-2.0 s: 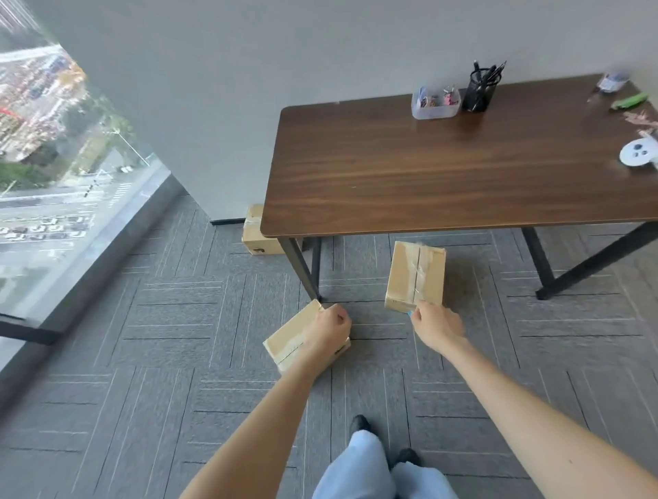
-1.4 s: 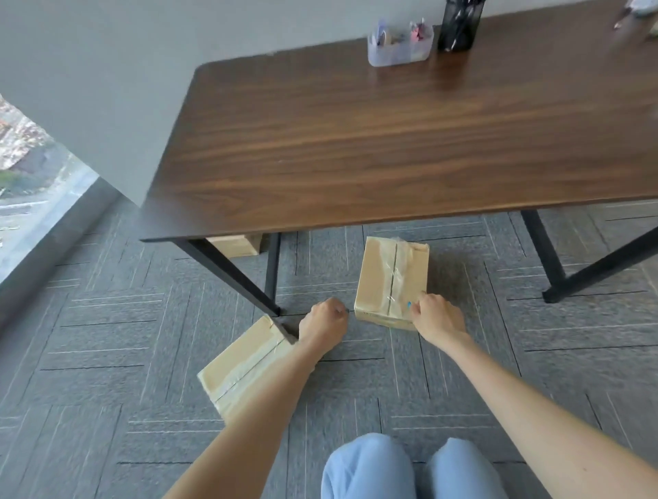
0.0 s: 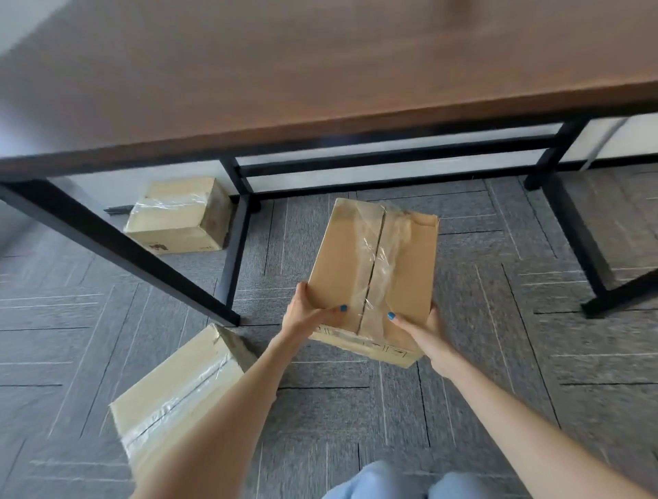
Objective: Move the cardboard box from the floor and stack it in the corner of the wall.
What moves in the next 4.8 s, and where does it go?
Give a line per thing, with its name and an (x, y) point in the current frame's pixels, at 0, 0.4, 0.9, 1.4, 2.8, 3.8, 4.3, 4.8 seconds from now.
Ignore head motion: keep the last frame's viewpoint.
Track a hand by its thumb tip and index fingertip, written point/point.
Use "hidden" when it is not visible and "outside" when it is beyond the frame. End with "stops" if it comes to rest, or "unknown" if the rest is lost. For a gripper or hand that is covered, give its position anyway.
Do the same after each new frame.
cardboard box with wrinkled clear tape: (372, 278) (347, 293) hidden hidden hidden outside (109, 196) (111, 200)
left hand: (347, 308)/(316, 291) (300, 363)/(244, 337) unknown
right hand: (389, 320)/(416, 300) (390, 371)/(434, 320) unknown

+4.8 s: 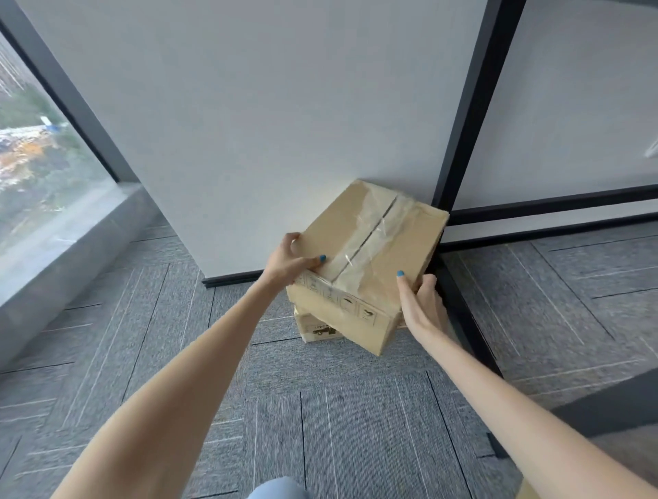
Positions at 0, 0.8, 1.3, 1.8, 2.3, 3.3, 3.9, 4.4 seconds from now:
cardboard box with wrinkled clear tape: (368, 262) (347, 262) (343, 252) (348, 253) (347, 250) (348, 250) (345, 245) (345, 245)
left hand: (323, 259)/(301, 235) (340, 322)/(330, 264) (301, 295)/(311, 260) (307, 297)/(276, 259) (298, 288)/(276, 247) (303, 284)/(276, 245) (389, 316)/(384, 289) (540, 462)/(524, 444)
right hand: (402, 274)/(414, 284) (394, 278)/(416, 223) (402, 268)/(421, 240) (399, 269)/(419, 250) (399, 262)/(419, 247) (403, 261)/(424, 242) (441, 331)/(446, 305) outside

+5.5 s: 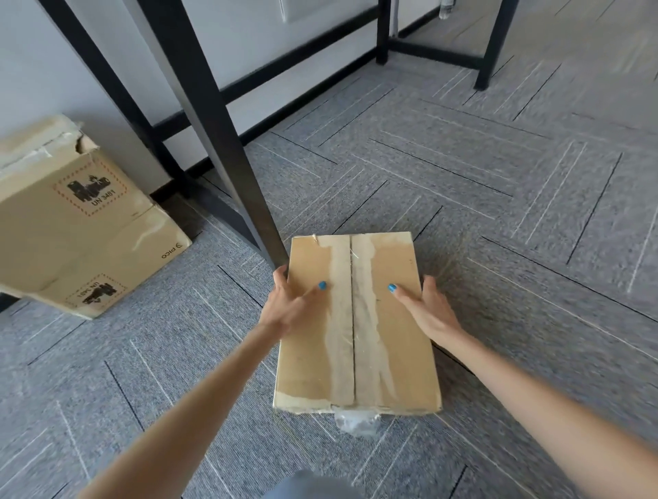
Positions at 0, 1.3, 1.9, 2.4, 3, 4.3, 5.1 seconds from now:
cardboard box with torn pale strip on top: (355, 321) (140, 313) outside outside outside outside outside
left hand: (326, 282)/(290, 267) (84, 331)/(33, 312) outside outside outside outside outside
right hand: (392, 286)/(415, 285) (170, 296)/(194, 262) outside outside outside outside/(16, 87) outside/(9, 45)

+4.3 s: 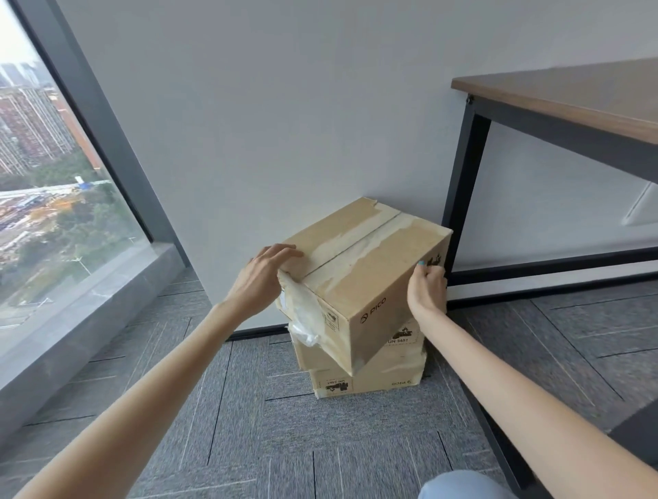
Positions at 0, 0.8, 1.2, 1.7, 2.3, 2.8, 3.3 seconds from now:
cardboard box with wrinkled clear tape: (375, 345) (375, 345) (375, 345) (375, 345) (357, 334) (361, 336) (365, 332)
cardboard box with torn pale strip on top: (362, 276) (362, 271) (359, 254) stops
left hand: (266, 274)/(300, 250) (317, 266)/(280, 242) (306, 243)/(285, 226) (303, 244)/(286, 229) (267, 320)/(270, 287) (308, 333)/(305, 342) (312, 329)/(311, 336)
right hand: (424, 263)/(429, 270) (422, 242)/(446, 247) (408, 248)/(437, 251) (402, 247)/(433, 252) (405, 322)/(422, 307) (407, 326)/(416, 316) (412, 320)/(419, 312)

